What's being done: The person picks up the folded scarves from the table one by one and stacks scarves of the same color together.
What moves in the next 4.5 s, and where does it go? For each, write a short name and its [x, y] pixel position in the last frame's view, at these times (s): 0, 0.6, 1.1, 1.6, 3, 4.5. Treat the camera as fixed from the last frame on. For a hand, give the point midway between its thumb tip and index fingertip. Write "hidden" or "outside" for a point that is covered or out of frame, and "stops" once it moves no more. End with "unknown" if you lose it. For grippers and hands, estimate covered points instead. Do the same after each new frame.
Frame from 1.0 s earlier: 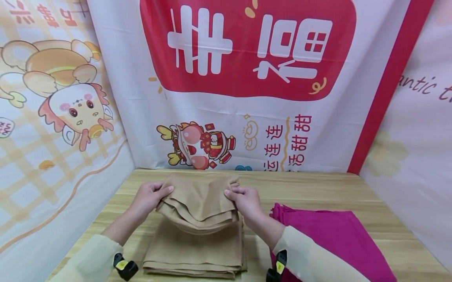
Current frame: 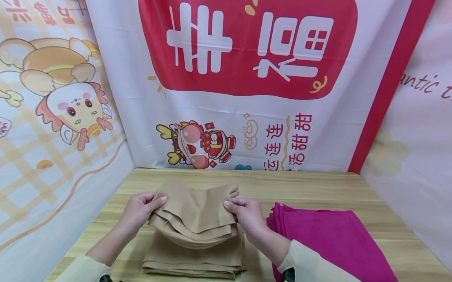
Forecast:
folded tan scarf: [196, 214] [194, 219] [192, 223] [193, 225] [195, 232] [195, 235]
left hand: [164, 197] [161, 202] [159, 209] [154, 214] [156, 228] [154, 242]
right hand: [221, 200] [222, 205] [222, 208] [222, 210] [227, 224] [233, 239]

